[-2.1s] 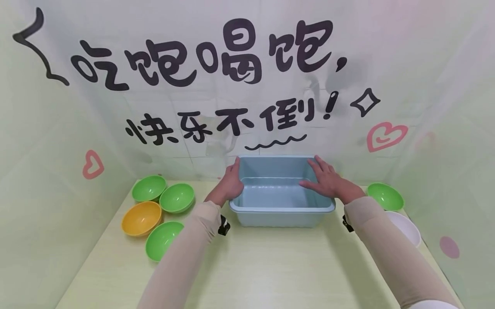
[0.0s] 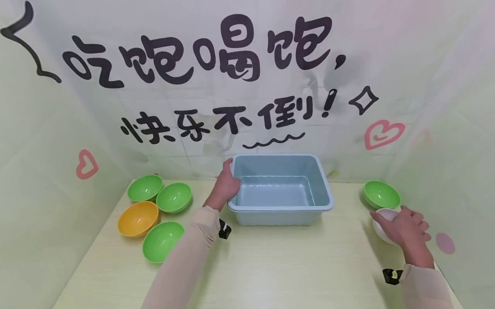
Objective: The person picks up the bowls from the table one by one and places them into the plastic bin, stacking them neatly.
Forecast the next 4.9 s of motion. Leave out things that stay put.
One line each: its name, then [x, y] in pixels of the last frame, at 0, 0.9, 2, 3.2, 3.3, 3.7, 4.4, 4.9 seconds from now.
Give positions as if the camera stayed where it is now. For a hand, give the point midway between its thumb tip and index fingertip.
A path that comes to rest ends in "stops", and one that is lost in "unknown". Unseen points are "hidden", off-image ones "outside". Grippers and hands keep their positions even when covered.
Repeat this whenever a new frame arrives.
white bowl: [391, 227] [391, 224] [388, 223] [387, 186] [386, 182] [376, 170] [356, 156] [342, 151]
right hand: [382, 208] [385, 220] [383, 220] [380, 184] [379, 180] [370, 169] [348, 154] [334, 150]

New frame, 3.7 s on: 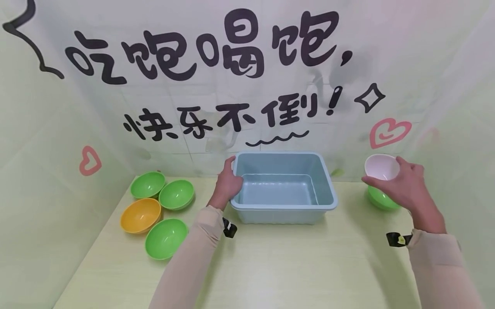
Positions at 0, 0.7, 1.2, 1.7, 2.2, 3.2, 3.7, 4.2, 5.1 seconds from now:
white bowl: [383, 170] [362, 155] [348, 150] [328, 149] [315, 149] [291, 153] [286, 159] [282, 161] [278, 175]
right hand: [375, 168] [353, 153] [338, 148] [319, 148] [305, 148] [281, 152] [277, 159] [273, 160] [270, 176]

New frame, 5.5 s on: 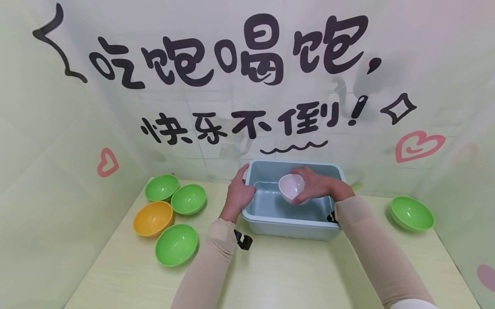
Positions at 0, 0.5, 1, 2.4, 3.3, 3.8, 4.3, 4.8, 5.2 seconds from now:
white bowl: [292, 187] [292, 189] [294, 192] [298, 197] stops
right hand: [285, 187] [285, 190] [287, 190] [295, 197] [298, 196] [296, 194] [295, 190] [294, 182] [291, 173]

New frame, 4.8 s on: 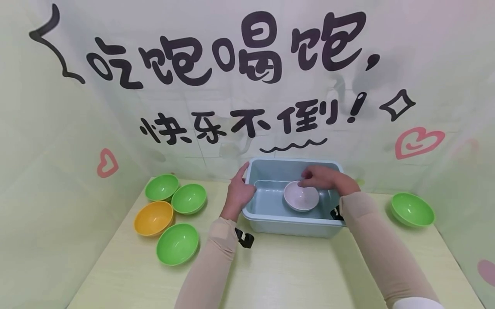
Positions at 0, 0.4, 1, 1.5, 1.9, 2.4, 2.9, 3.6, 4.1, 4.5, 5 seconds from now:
right hand: [294, 181] [291, 171] [296, 162] [310, 159] [325, 156] [352, 148] [379, 156] [390, 182] [396, 193] [397, 196] [396, 200]

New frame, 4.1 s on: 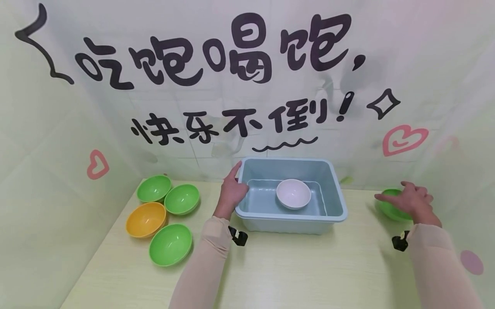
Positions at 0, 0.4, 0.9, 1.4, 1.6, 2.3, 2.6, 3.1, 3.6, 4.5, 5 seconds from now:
green bowl: [396, 205] [396, 205] [394, 205] [395, 205] [394, 204] [395, 205] [393, 205] [390, 191] [385, 176] [360, 160] [339, 156]
right hand: [385, 189] [385, 192] [385, 196] [386, 198] [386, 198] [386, 199] [386, 198] [383, 185] [377, 171] [349, 156] [329, 154]

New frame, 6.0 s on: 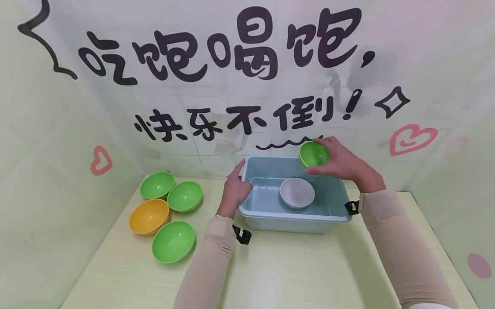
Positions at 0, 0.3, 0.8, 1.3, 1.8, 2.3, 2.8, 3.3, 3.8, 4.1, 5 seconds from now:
green bowl: [315, 156] [311, 156] [303, 159] [299, 164] [298, 168] [295, 172] [294, 177] [295, 182] [297, 185] [298, 187] [300, 190]
right hand: [303, 155] [299, 156] [291, 160] [286, 164] [285, 169] [283, 173] [282, 178] [284, 180] [287, 184] [287, 187] [289, 189]

